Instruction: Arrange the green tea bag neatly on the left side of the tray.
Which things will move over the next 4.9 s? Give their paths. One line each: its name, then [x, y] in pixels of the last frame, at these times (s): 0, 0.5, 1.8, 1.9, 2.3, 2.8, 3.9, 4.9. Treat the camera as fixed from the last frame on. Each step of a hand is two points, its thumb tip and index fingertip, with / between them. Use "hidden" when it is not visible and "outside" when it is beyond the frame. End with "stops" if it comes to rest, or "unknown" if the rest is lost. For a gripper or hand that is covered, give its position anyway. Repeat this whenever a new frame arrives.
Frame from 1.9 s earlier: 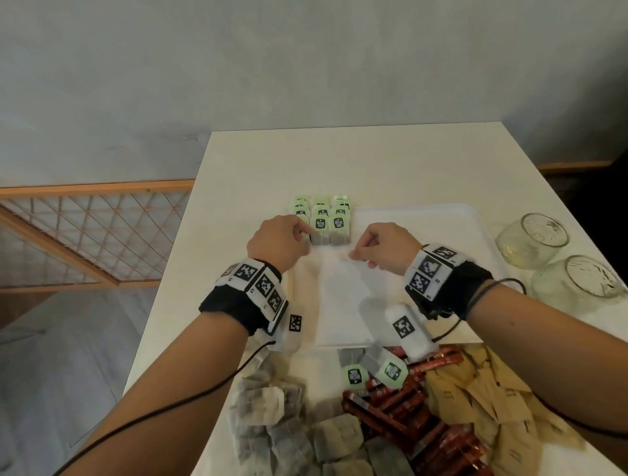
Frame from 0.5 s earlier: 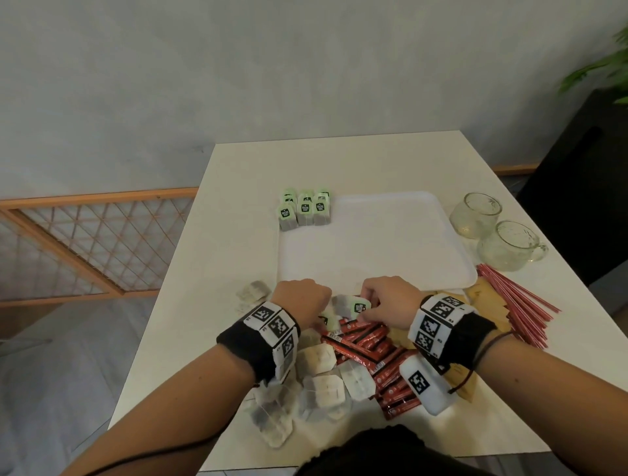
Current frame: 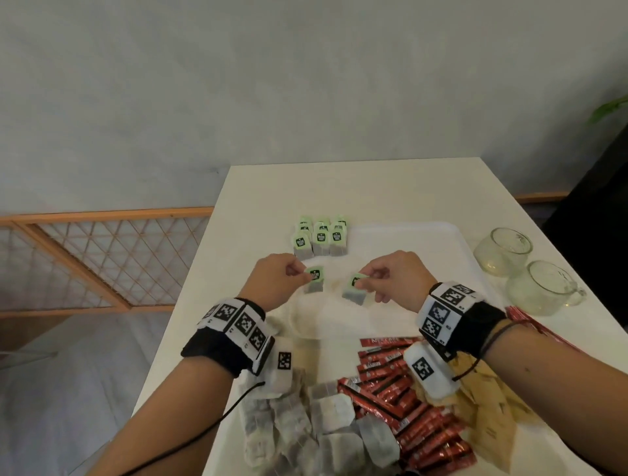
green-tagged tea bag: [314, 279] [290, 248] [304, 247] stops
green-tagged tea bag: [355, 288] [326, 257] [340, 251] [339, 248] stops
bunch of tea bags: hidden hidden hidden hidden hidden hidden [341, 422] [339, 323]
left hand: [310, 274]/[303, 276] [281, 241]/[281, 241] [299, 255]/[301, 249] [298, 251]/[304, 248] [325, 274]/[322, 262] [328, 420]/[324, 376] [350, 471]/[350, 380] [351, 319]/[336, 320]
right hand: [356, 282]/[359, 281] [327, 248]/[332, 250] [345, 247]/[349, 247] [344, 245]/[347, 243] [348, 255]/[349, 251] [369, 357]/[369, 350] [384, 380]/[399, 385] [370, 315]/[370, 321]

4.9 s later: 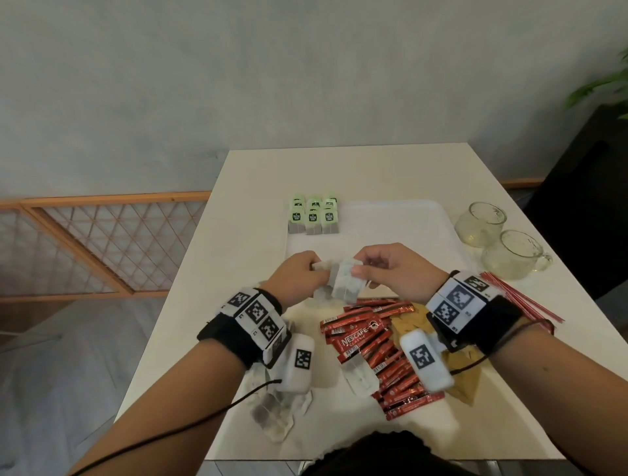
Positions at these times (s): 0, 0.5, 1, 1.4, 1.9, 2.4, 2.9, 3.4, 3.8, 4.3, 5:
bunch of tea bags: [325, 279] [339, 259] [328, 243] [338, 237] [326, 234] [286, 234] [260, 223] [283, 227] [303, 236] [318, 238] [286, 238]
green-tagged tea bag: hidden hidden hidden hidden [342, 226] [321, 245] [296, 228] [296, 222] stops
green-tagged tea bag: hidden hidden hidden hidden hidden hidden hidden hidden [323, 223] [324, 234] [322, 237]
left hand: [336, 276]/[322, 276] [338, 241]/[345, 251] [326, 226]/[331, 231] [342, 225]/[338, 227] [339, 224]/[330, 222] [291, 226]/[285, 224] [266, 212]/[260, 220] [285, 217]/[282, 219] [307, 233]/[309, 226] [323, 225]/[326, 235] [285, 224]/[291, 225]
right hand: [351, 269]/[351, 274] [350, 242]/[350, 238] [360, 212]/[365, 215] [349, 224]/[359, 229] [340, 222]/[338, 211] [328, 238]/[326, 233] [300, 219]/[299, 219] [298, 206]/[299, 210] [330, 221]/[330, 224] [327, 234]/[326, 236] [326, 223]/[327, 228]

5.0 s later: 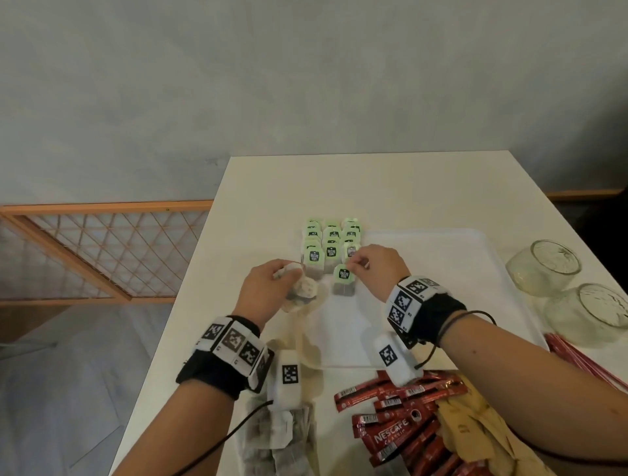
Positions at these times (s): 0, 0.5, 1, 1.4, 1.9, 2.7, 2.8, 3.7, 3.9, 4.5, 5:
bunch of tea bags: [300, 287] [299, 274] [327, 277] [323, 283] [304, 272] [332, 281] [336, 282] hidden hidden hidden hidden
green-tagged tea bag: [343, 280] [333, 262] stops
green-tagged tea bag: hidden hidden [344, 276] [358, 263] [361, 273] hidden hidden hidden hidden hidden hidden
green-tagged tea bag: hidden hidden hidden hidden hidden [327, 269] [330, 269] [329, 305] [317, 284] [314, 276] [312, 270]
green-tagged tea bag: hidden hidden hidden hidden hidden hidden hidden [289, 268] [283, 269] [300, 274] [333, 290]
left hand: [300, 269]/[307, 268] [299, 272]/[298, 257] [343, 299]/[338, 263] [337, 303]/[334, 279] [304, 284]/[311, 270] [337, 296]/[333, 276] [344, 299]/[337, 278] [285, 262]/[280, 255] [278, 266]/[273, 258] [292, 270]/[289, 260] [302, 265]/[303, 256]
right hand: [349, 263]/[350, 268] [339, 245]/[336, 247] [354, 277]/[341, 269] [370, 261]/[372, 263] [364, 264]/[364, 264] [334, 263]/[335, 253] [338, 267]/[337, 253] [328, 294]/[328, 290] [319, 273]/[319, 271] [299, 297]/[302, 269] [337, 284]/[341, 279]

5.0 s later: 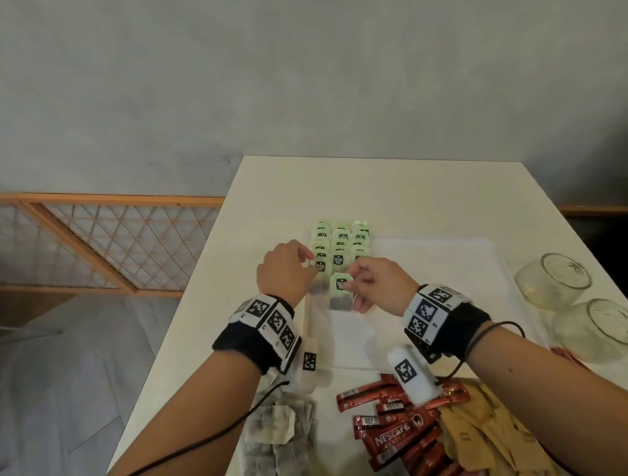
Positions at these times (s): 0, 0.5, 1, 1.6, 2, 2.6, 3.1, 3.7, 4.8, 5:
green-tagged tea bag: [341, 291] [339, 273] stops
green-tagged tea bag: hidden hidden hidden hidden hidden [379, 374] [401, 332] [362, 281] hidden hidden
green-tagged tea bag: hidden hidden hidden hidden hidden hidden hidden hidden [350, 297] [330, 291]
green-tagged tea bag: hidden hidden hidden hidden hidden [368, 399] [371, 366] stops
left hand: [311, 264]/[312, 256] [310, 275]/[322, 267] [329, 277]/[331, 260] [320, 415]/[290, 333] [315, 413]/[310, 368] [378, 402]/[369, 377] [346, 347]/[357, 349] [313, 283]/[326, 276] [346, 291]/[343, 294] [322, 286]/[323, 298]
right hand: [345, 285]/[349, 281] [345, 266]/[346, 262] [352, 264]/[357, 247] [384, 344]/[388, 326] [397, 368]/[399, 354] [386, 380]/[386, 385] [398, 325]/[410, 337] [366, 276]/[374, 276] [353, 279]/[342, 262] [354, 281]/[348, 267]

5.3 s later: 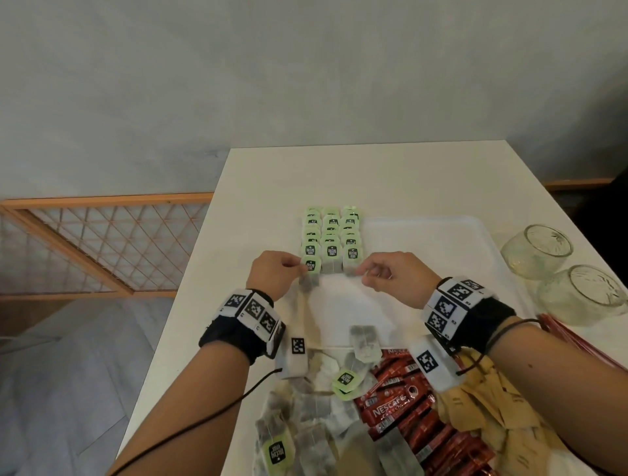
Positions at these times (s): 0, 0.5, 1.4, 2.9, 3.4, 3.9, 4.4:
green-tagged tea bag: [365, 343] [366, 345] [334, 260] [341, 273] stops
bunch of green-tagged tea bags: [348, 377] [348, 377] [348, 377] [389, 359] [409, 367] [387, 375] [406, 375]
left hand: [307, 265]/[306, 267] [308, 265]/[297, 253] [311, 271]/[311, 268] [383, 371]/[373, 351] [315, 358]/[310, 342] [372, 377]/[377, 370] [358, 440]/[337, 383]
right hand: [363, 280]/[358, 275] [373, 375]/[354, 338] [337, 254]/[337, 249] [394, 363]/[397, 372] [416, 376]/[413, 368] [402, 392]/[384, 361] [416, 380]/[413, 377]

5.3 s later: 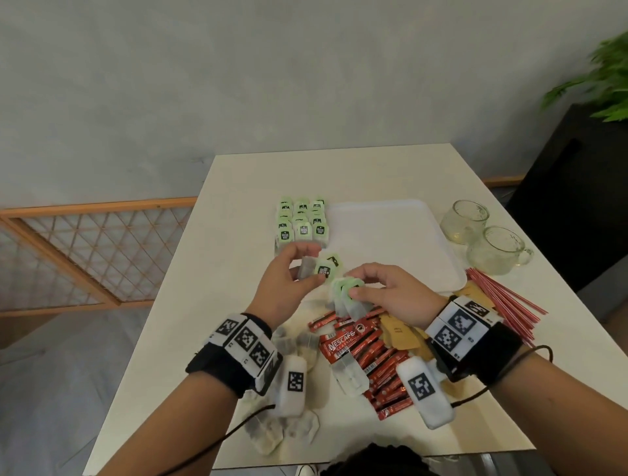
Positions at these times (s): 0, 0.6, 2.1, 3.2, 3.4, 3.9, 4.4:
bunch of green-tagged tea bags: [348, 296] [346, 280] [252, 238] [264, 246] [271, 248] [300, 243] [301, 244]
green-tagged tea bag: hidden hidden [271, 218] [269, 206] stops
green-tagged tea bag: hidden hidden hidden [304, 247] [300, 243] [299, 234] [299, 223]
green-tagged tea bag: hidden hidden hidden hidden hidden [312, 244] [328, 252]
left hand: [325, 276]/[321, 250] [348, 289]/[354, 280] [251, 228]/[253, 233] [260, 241]/[265, 245] [267, 243]/[273, 243] [308, 243]/[304, 239] [288, 229]/[277, 243]
right hand: [349, 291]/[345, 287] [346, 274]/[346, 276] [286, 239]/[291, 240] [308, 239]/[308, 237] [305, 235]/[305, 233] [312, 232]/[314, 235] [333, 245]/[333, 243]

